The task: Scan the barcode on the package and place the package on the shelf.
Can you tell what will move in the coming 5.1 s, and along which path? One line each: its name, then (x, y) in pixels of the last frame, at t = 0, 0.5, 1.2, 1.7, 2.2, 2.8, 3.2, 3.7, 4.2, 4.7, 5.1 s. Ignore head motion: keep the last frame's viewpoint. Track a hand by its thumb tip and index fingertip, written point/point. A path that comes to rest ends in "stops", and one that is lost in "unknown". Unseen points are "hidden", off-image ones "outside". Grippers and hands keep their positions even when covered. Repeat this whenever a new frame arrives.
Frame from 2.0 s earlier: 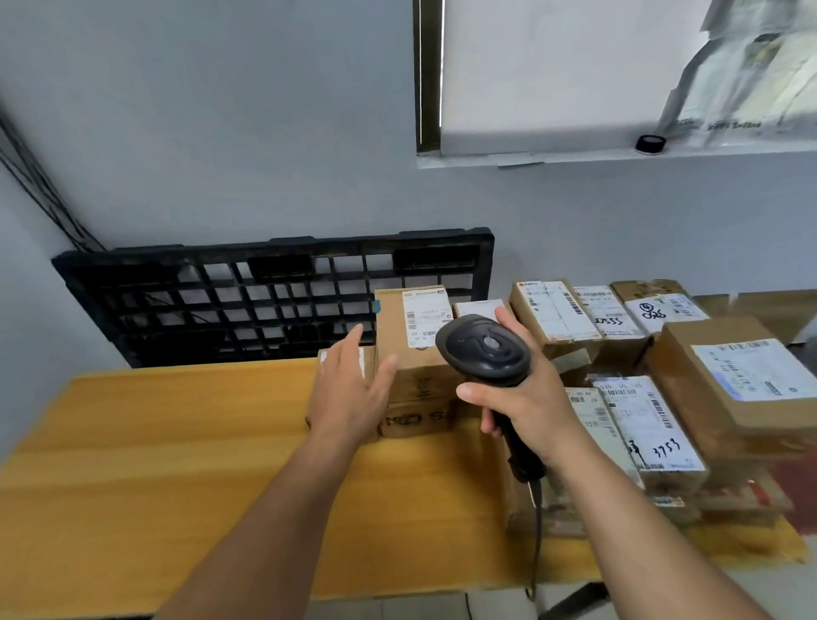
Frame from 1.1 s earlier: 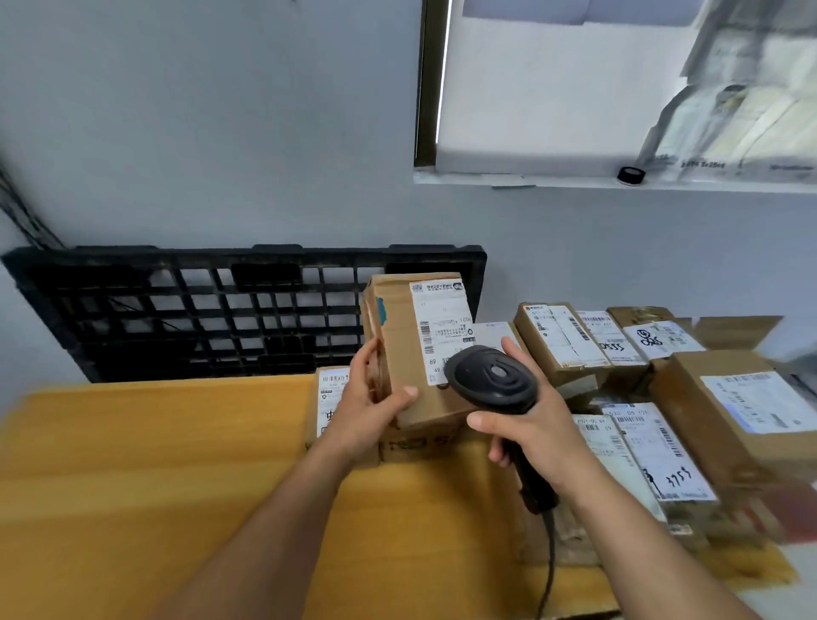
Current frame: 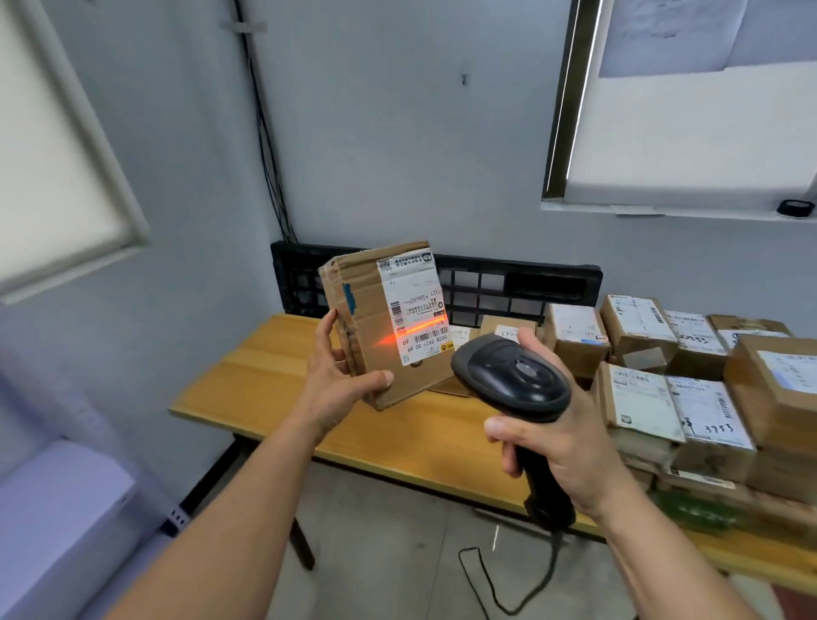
black handheld barcode scanner: (520, 401) (421, 428) outside hidden hidden hidden hidden hidden hidden hidden hidden
cardboard box with white label and teal mark: (389, 323) (290, 343) outside outside hidden hidden hidden hidden hidden hidden hidden
left hand: (387, 377)/(337, 309) (297, 406)/(225, 334) outside unknown
right hand: (480, 435)/(513, 329) (378, 477)/(422, 340) outside unknown

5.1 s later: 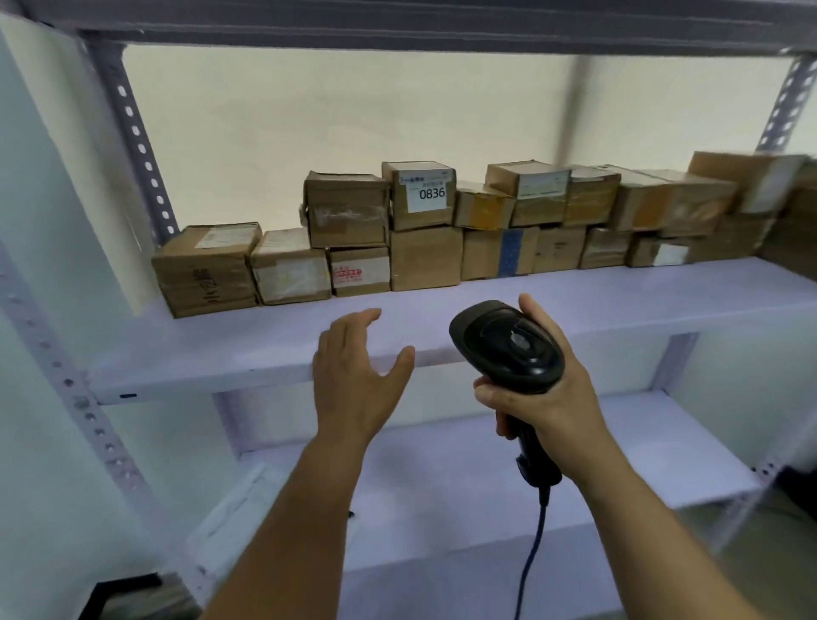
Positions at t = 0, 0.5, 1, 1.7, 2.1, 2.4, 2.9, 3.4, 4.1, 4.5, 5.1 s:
black handheld barcode scanner: (514, 366) outside outside outside hidden hidden hidden hidden hidden hidden hidden
left hand: (411, 345)/(379, 311) (698, 412)/(649, 353) outside outside outside unknown
right hand: (479, 400)/(514, 299) outside outside outside unknown

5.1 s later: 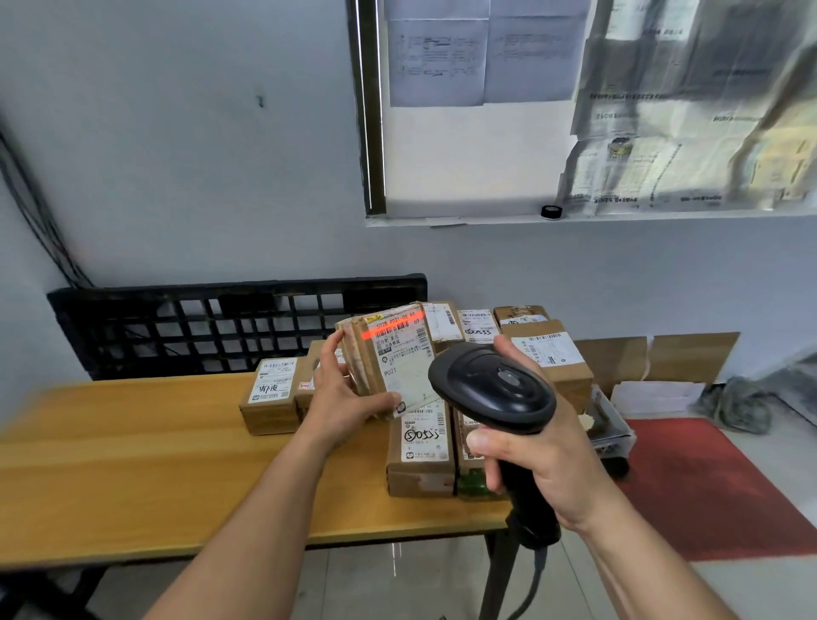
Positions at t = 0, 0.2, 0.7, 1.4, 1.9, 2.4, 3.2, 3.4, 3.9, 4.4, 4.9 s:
black handheld barcode scanner: (502, 409) (506, 425) (393, 499) hidden hidden hidden hidden hidden hidden hidden hidden
small cardboard box with large pale label: (392, 358) (383, 368) (249, 438) outside hidden hidden hidden hidden hidden hidden hidden
left hand: (397, 404)/(344, 330) (398, 420)/(337, 338) (256, 497)/(175, 437) unknown
right hand: (462, 450)/(489, 336) (471, 467)/(493, 347) (346, 588)/(370, 395) unknown

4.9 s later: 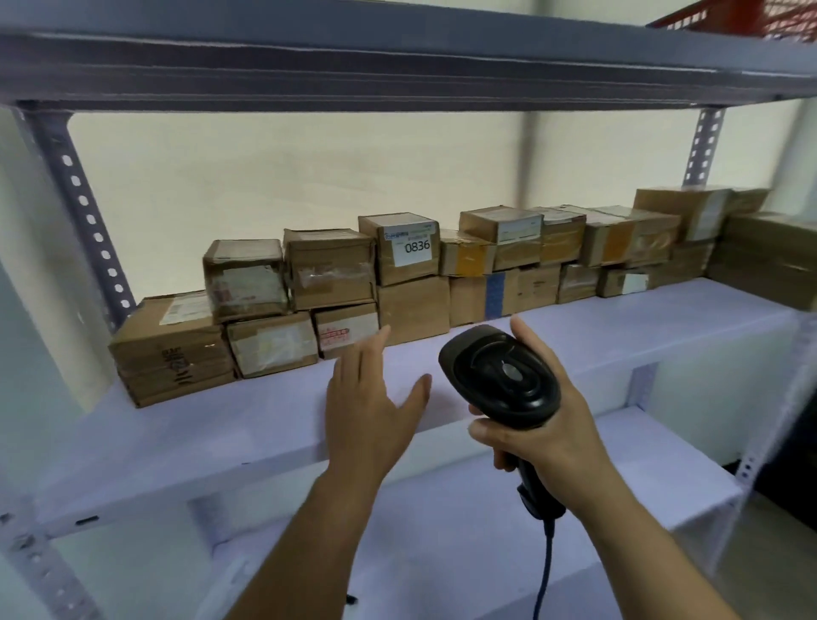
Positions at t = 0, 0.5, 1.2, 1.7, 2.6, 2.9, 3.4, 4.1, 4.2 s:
black handheld barcode scanner: (508, 396) outside outside outside outside outside outside outside outside
left hand: (426, 373)/(384, 325) (683, 444)/(622, 384) outside outside outside outside outside outside outside
right hand: (472, 433)/(509, 322) (782, 538)/outside outside outside outside outside outside outside outside

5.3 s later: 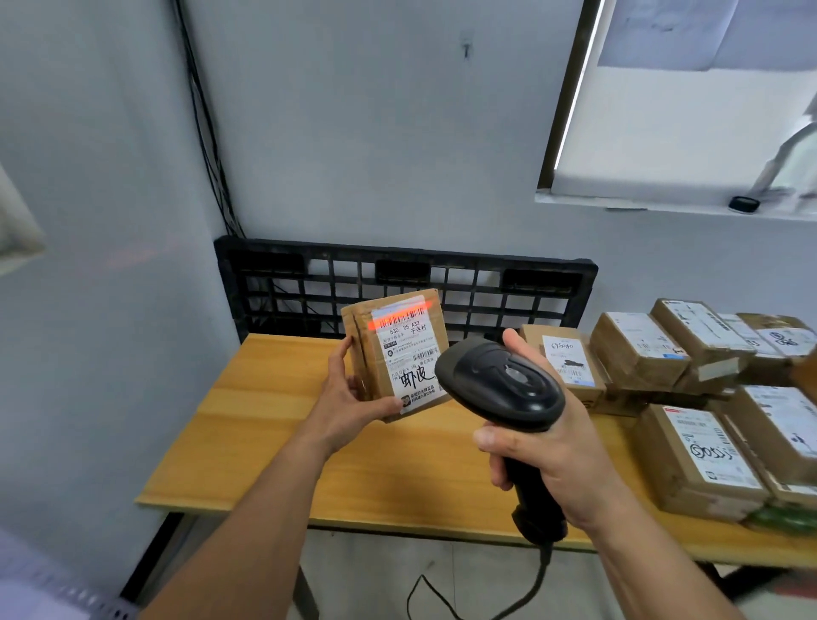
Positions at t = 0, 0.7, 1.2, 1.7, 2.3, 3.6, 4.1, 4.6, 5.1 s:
black handheld barcode scanner: (509, 405) outside hidden hidden hidden hidden hidden hidden hidden
cardboard box with handwritten Chinese characters: (400, 353) (345, 471) outside hidden hidden hidden hidden hidden hidden
left hand: (400, 409)/(352, 336) (366, 567)/(270, 459) unknown
right hand: (470, 448)/(506, 328) outside/(546, 475) unknown

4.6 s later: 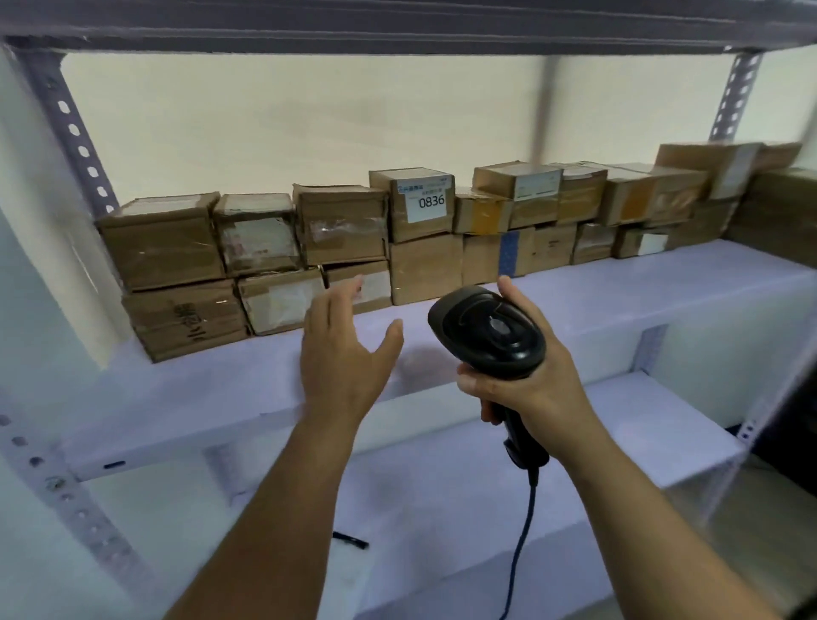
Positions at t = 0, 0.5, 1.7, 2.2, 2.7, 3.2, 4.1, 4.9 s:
black handheld barcode scanner: (494, 350) outside outside hidden hidden hidden hidden hidden
left hand: (401, 324)/(365, 283) (714, 387)/(663, 328) outside outside unknown
right hand: (469, 388)/(500, 282) (810, 468)/outside outside unknown

